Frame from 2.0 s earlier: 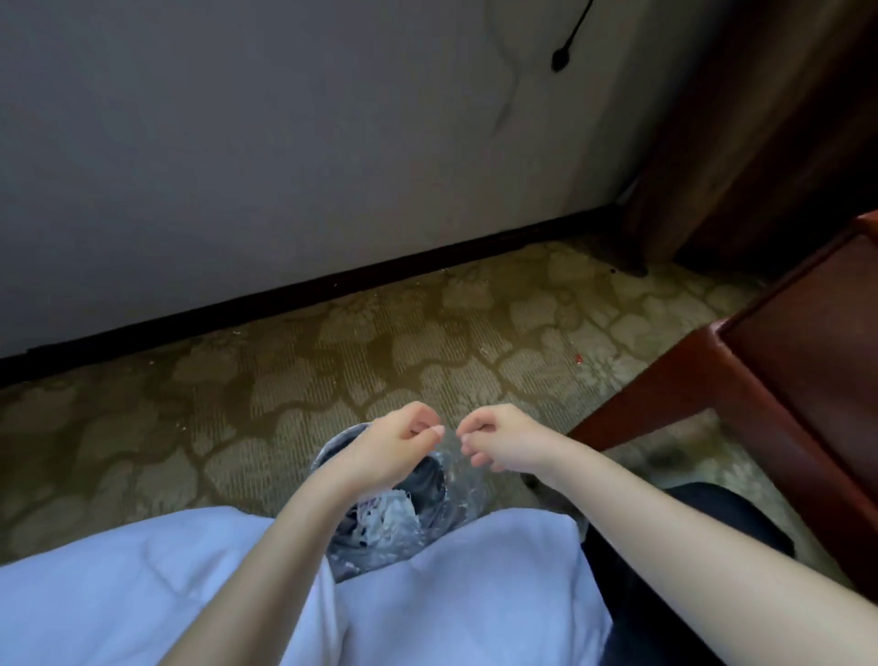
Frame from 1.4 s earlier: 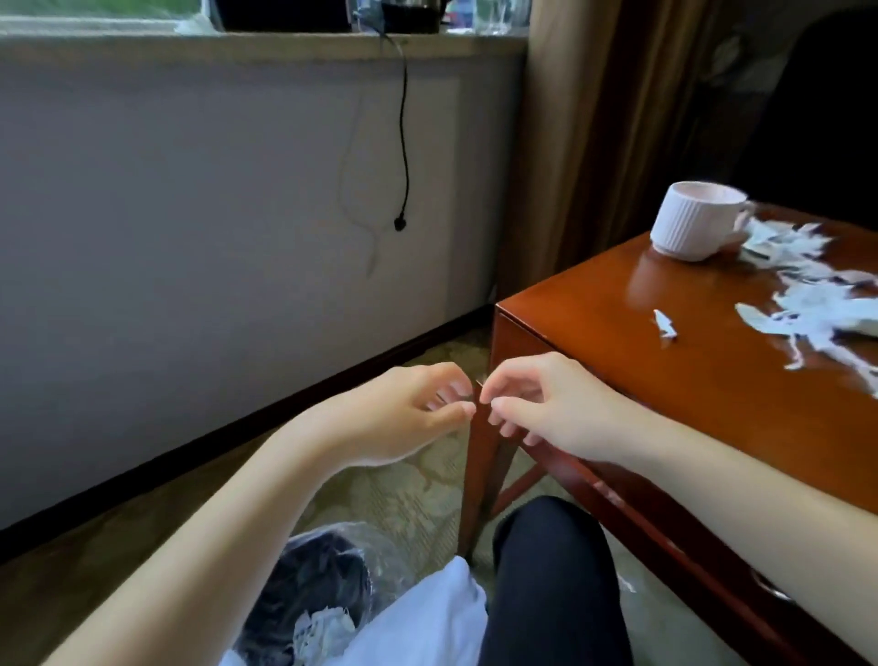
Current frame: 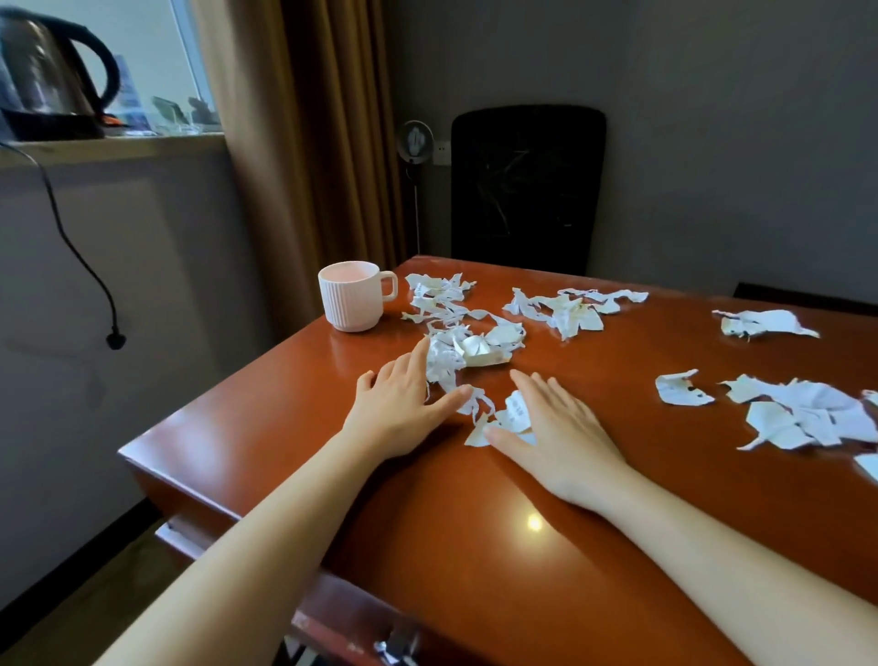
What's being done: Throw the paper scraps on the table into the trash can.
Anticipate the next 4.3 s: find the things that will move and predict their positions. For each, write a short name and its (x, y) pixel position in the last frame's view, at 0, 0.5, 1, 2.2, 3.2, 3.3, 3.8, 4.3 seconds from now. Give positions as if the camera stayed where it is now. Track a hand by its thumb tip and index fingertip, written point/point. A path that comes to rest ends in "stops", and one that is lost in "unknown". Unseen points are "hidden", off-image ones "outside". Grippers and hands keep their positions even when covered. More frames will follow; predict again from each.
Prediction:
bunch of thin white paper strips: (443, 360) (450, 358) (449, 360) (368, 350) outside outside outside outside
crumpled bunch of white paper scraps: (486, 354) (480, 355) (486, 369) (532, 323) (130, 408) (44, 465) outside outside
left hand: (470, 383)/(431, 331) (460, 365)/(447, 347) (446, 362)/(448, 352) (367, 335)/(387, 367) (2, 438)/outside outside outside outside
right hand: (480, 422)/(510, 359) (473, 373)/(477, 330) (481, 362)/(479, 347) (535, 315)/(527, 327) (121, 395)/(90, 432) (37, 454)/(5, 491) outside outside

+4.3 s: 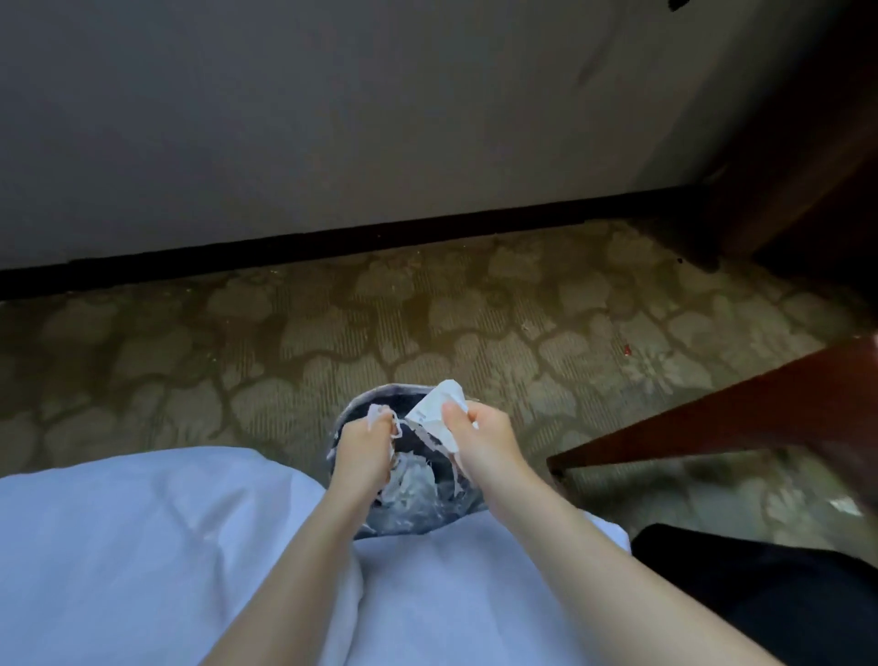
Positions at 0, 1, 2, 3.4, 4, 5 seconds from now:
bunch of thin white paper strips: (380, 416) (403, 457) hidden hidden hidden hidden
crumpled bunch of white paper scraps: (438, 411) (416, 460) hidden hidden hidden hidden
left hand: (380, 418)/(393, 441) (395, 437)/(401, 443) unknown
right hand: (447, 409)/(447, 432) (434, 442)/(424, 454) outside unknown

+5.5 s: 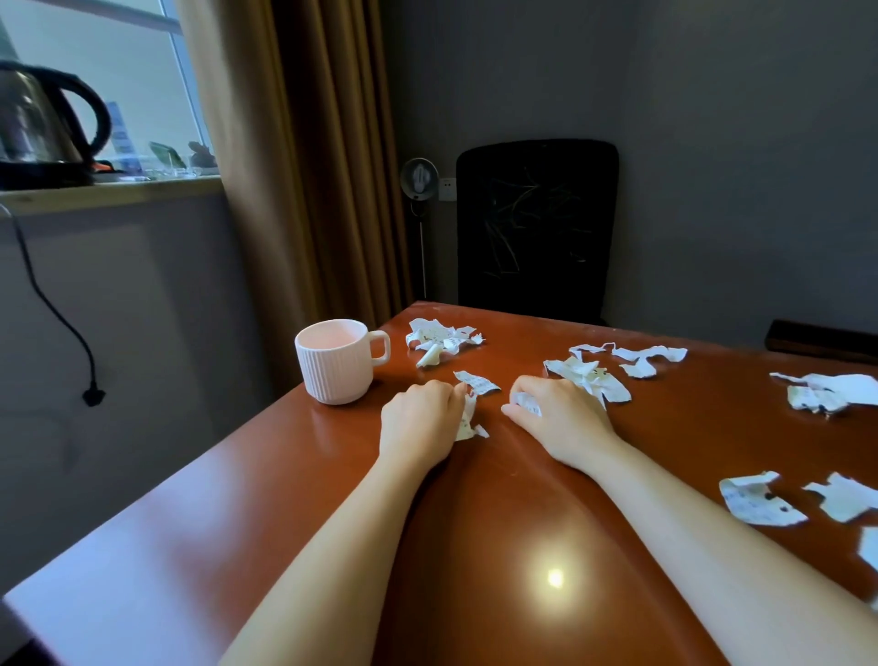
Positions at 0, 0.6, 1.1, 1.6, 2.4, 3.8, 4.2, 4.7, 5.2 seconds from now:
tangled white paper scraps: (465, 419) (422, 434) (278, 559) outside outside outside outside outside hidden
printed white paper scraps: (527, 404) (554, 447) (433, 589) (211, 665) outside outside outside outside hidden
left hand: (465, 382)/(453, 404) (401, 387)/(420, 431) (245, 471)/(269, 549) (52, 570)/(72, 665) outside outside outside outside outside
right hand: (503, 396)/(511, 392) (548, 363)/(540, 405) (410, 446)/(405, 492) (146, 656)/(186, 576) (40, 662)/(47, 649) outside outside outside outside

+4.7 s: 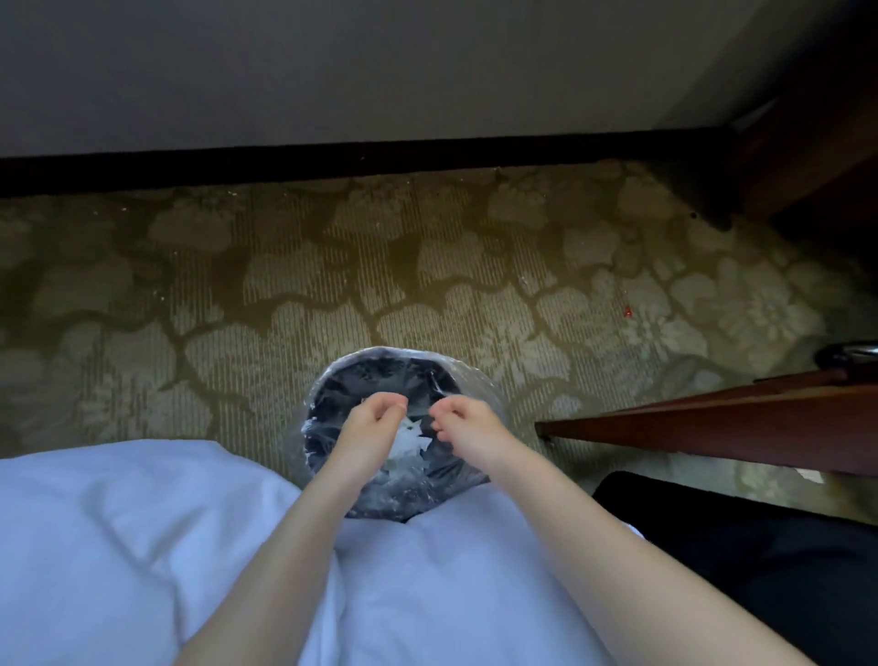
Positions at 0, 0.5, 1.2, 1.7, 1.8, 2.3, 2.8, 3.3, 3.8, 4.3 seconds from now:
left hand: (400, 400)/(411, 395) (569, 445)/(602, 462) unknown
right hand: (440, 413)/(431, 428) (637, 511)/(609, 494) unknown

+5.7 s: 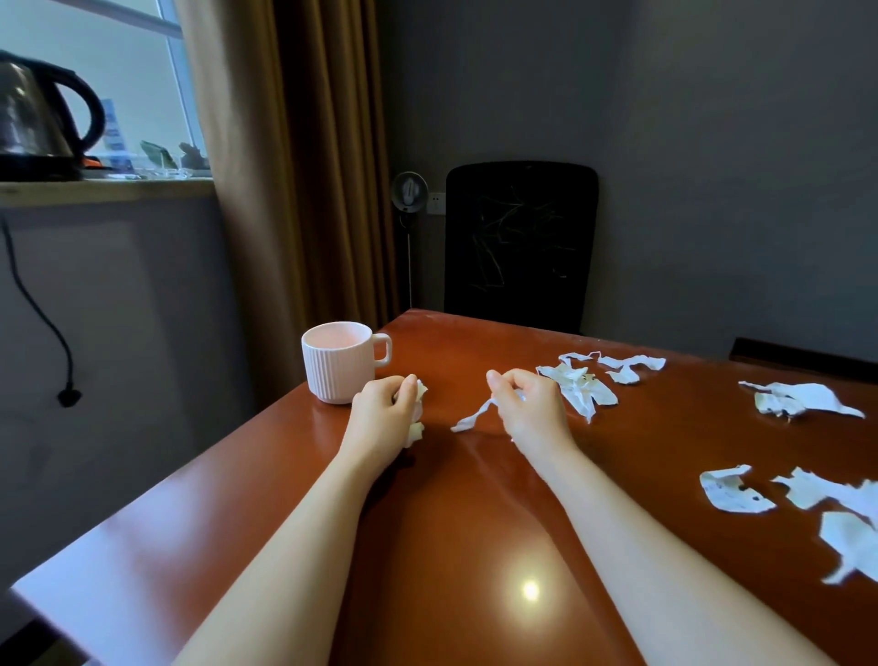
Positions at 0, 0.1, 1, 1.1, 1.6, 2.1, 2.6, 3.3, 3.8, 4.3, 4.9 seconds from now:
clump of white paper scraps: (416, 409) (416, 418) outside outside outside outside outside outside hidden hidden hidden
narrow printed paper scrap: (483, 409) (488, 413) outside outside outside outside outside outside hidden hidden hidden
left hand: (413, 369)/(422, 403) (411, 375)/(422, 410) (114, 563)/outside outside outside outside outside outside outside outside (435, 643)/(427, 599)
right hand: (492, 368)/(492, 401) (497, 370)/(501, 408) (179, 570)/(210, 660) (54, 632)/outside outside outside outside outside outside outside (514, 594)/(493, 589)

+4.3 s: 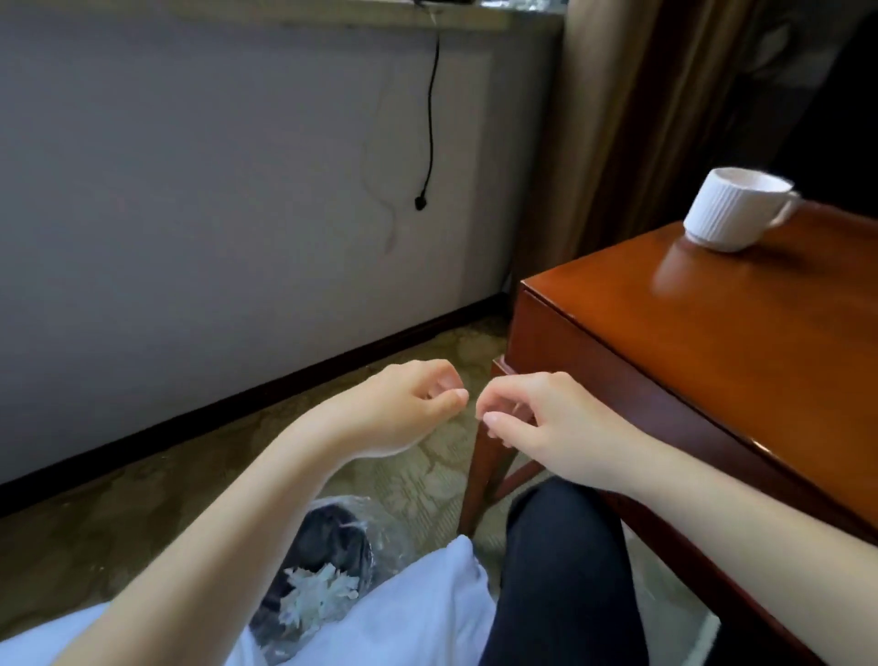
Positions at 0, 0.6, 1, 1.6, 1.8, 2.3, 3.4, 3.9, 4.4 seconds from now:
left hand: (473, 385)/(474, 394) outside outside outside outside outside outside outside outside
right hand: (479, 411)/(470, 419) outside outside outside outside outside outside outside outside

